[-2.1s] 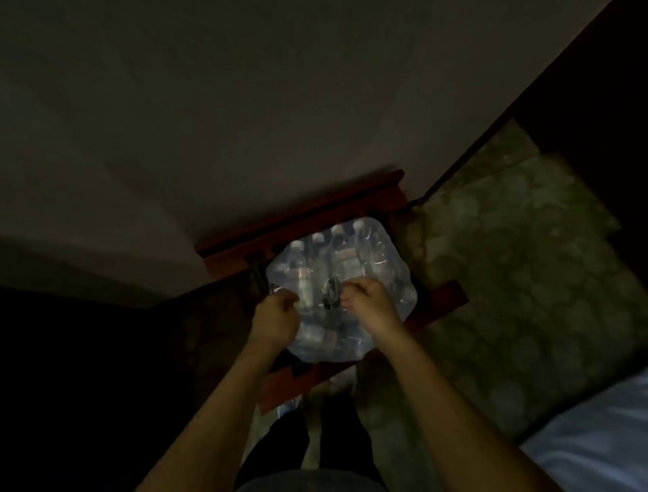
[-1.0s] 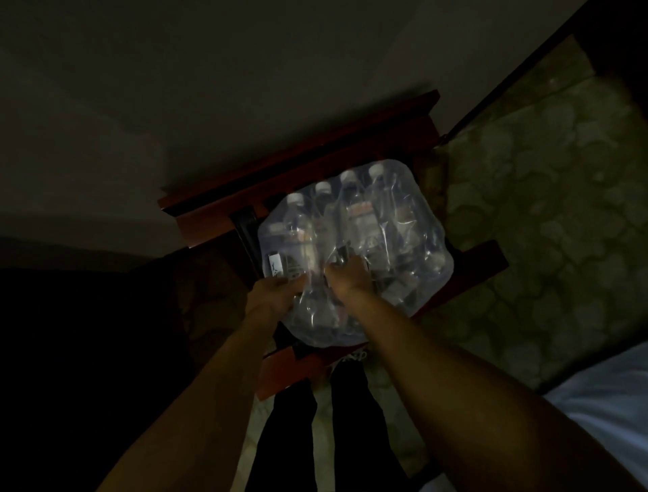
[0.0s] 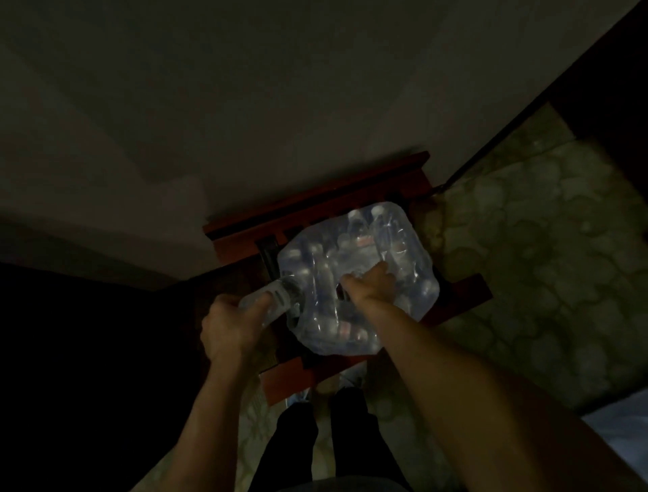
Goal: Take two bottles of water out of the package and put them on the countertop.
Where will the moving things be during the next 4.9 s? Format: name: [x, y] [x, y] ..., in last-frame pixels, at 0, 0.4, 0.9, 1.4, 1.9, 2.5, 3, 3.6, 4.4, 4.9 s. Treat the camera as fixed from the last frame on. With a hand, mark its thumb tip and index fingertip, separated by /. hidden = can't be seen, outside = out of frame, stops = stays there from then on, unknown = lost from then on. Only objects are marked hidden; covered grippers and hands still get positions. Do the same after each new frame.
clear water bottle with white cap: [271, 300] [268, 268] [292, 208] outside hidden hidden hidden hidden hidden hidden
clear water bottle with white cap: [364, 249] [355, 255] [367, 220] [260, 157] hidden hidden hidden hidden hidden hidden
left hand: [264, 291]/[243, 302] [265, 248]/[258, 277] [284, 195]/[299, 234] [42, 264]/[108, 180] unknown
right hand: [343, 273]/[377, 266] [333, 267]/[376, 242] [365, 185]/[376, 206] [309, 209]/[242, 182] unknown

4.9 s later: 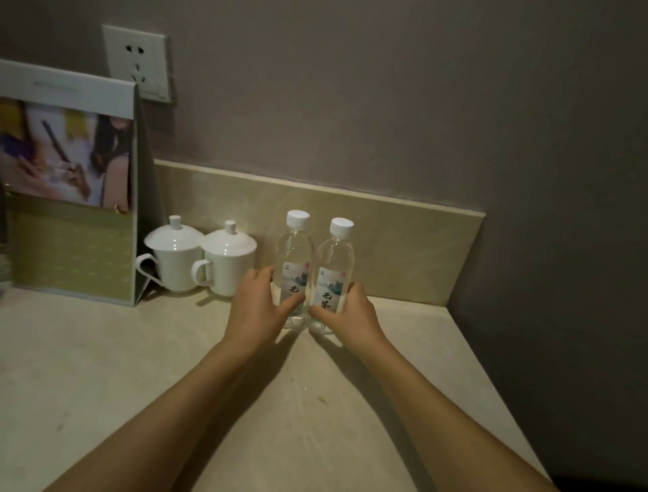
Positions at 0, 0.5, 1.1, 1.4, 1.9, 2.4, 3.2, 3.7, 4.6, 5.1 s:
clear water bottle with white cap: [294, 269] [290, 264] [286, 257] [284, 254] [280, 250] [276, 248] [277, 246] [279, 247] [265, 246] [265, 246]
clear water bottle with white cap: [332, 276] [327, 270] [321, 261] [319, 259] [315, 254] [312, 251] [310, 250] [312, 251] [303, 250] [303, 250]
left hand: [303, 292]/[282, 273] [296, 296]/[275, 289] [291, 286]/[271, 286] [290, 284]/[272, 287] [286, 281]/[268, 282] [284, 279]/[267, 280] [277, 278]/[261, 281] [277, 281]/[264, 283] [376, 276]/[368, 305] outside
right hand: [308, 308]/[338, 292] [304, 300]/[330, 295] [300, 291]/[326, 287] [304, 287]/[324, 284] [301, 281]/[321, 279] [298, 279]/[317, 278] [294, 278]/[314, 279] [296, 279]/[314, 277] [392, 278]/[388, 277] outside

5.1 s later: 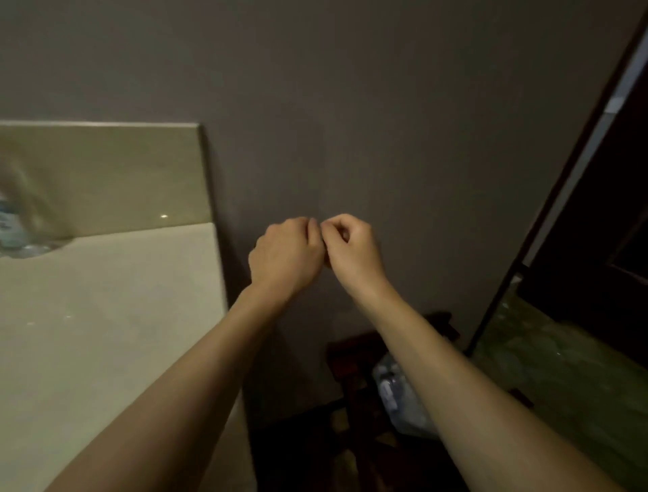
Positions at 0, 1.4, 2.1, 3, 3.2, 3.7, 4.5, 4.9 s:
clear water bottle with white cap: hidden [431, 337] [428, 358] [444, 356] [443, 339] [408, 336] [424, 350] [426, 353]
clear water bottle with white cap: hidden hidden hidden hidden hidden [447, 330] [442, 347] [443, 351]
left hand: [314, 216]/[316, 235] [398, 361]/[400, 370] [393, 392]/[393, 404] [406, 341]/[412, 355] [434, 331]/[445, 349] [416, 323]/[412, 337] [429, 344]/[430, 355] [430, 349]/[430, 359]
right hand: [323, 222]/[317, 236] [437, 361]/[435, 369] [426, 380]/[444, 380] [434, 352]/[451, 355] [433, 337]/[446, 333] [432, 364]/[429, 368] [430, 377]/[435, 367] [433, 373]/[443, 374]

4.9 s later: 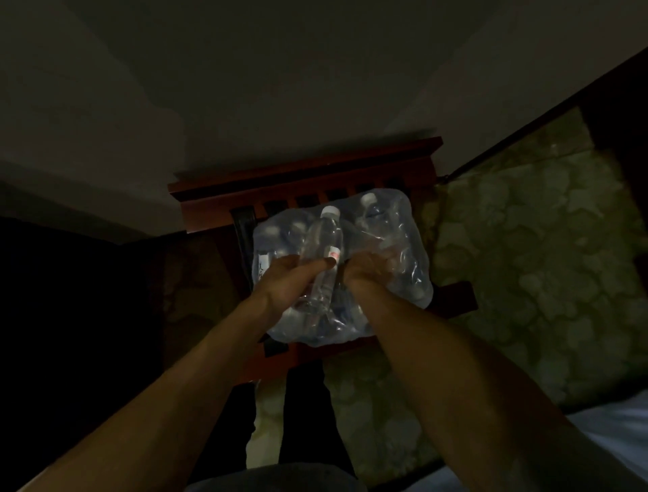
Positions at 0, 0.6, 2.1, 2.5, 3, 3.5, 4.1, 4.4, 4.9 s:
clear water bottle with white cap: [378, 233] [376, 246] hidden hidden hidden hidden hidden hidden hidden
right hand: [348, 258]/[368, 255] [350, 263]/[358, 272] unknown

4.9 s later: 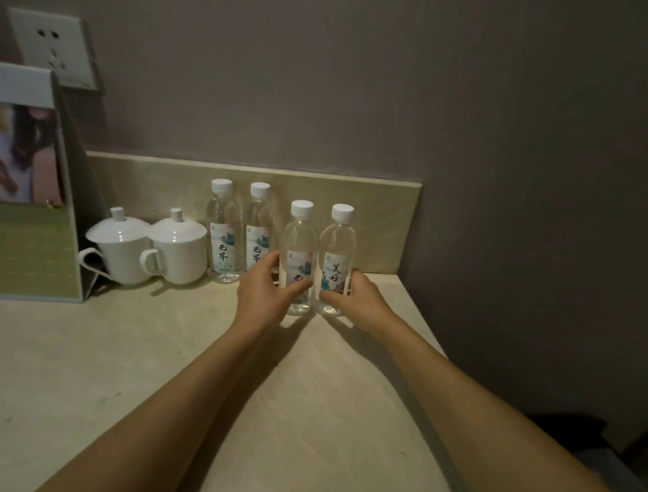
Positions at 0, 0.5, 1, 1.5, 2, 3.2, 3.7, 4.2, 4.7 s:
clear water bottle with white cap: [299, 258] [297, 258] [296, 248] [293, 242] [291, 239] [292, 235] [294, 236] [294, 236] hidden
clear water bottle with white cap: [335, 261] [336, 260] [331, 250] [327, 244] [324, 241] [325, 236] [328, 231] [328, 231] hidden
left hand: [310, 281]/[294, 253] [310, 297]/[281, 281] [305, 281]/[281, 269] [301, 274]/[278, 259] [298, 271]/[278, 257] [298, 265]/[280, 259] [343, 251]/[338, 254] [522, 281]/[502, 265] outside
right hand: [319, 295]/[333, 277] [320, 294]/[344, 279] [318, 280]/[340, 271] [315, 273]/[335, 265] [310, 268]/[332, 261] [312, 265]/[330, 260] [362, 264]/[375, 257] [588, 309]/[589, 305] outside

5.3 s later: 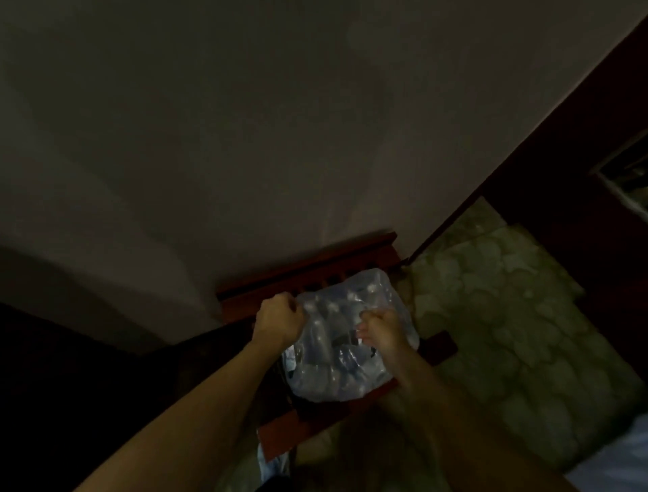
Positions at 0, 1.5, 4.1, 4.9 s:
clear water bottle with white cap: hidden [339, 330] [345, 322] [360, 286]
left hand: [297, 304]/[296, 313] [291, 338]/[289, 346] [353, 323]/[352, 326] [364, 265]/[357, 283]
right hand: [367, 315]/[358, 319] [327, 352]/[355, 351] [350, 336]/[355, 337] [400, 266]/[400, 277]

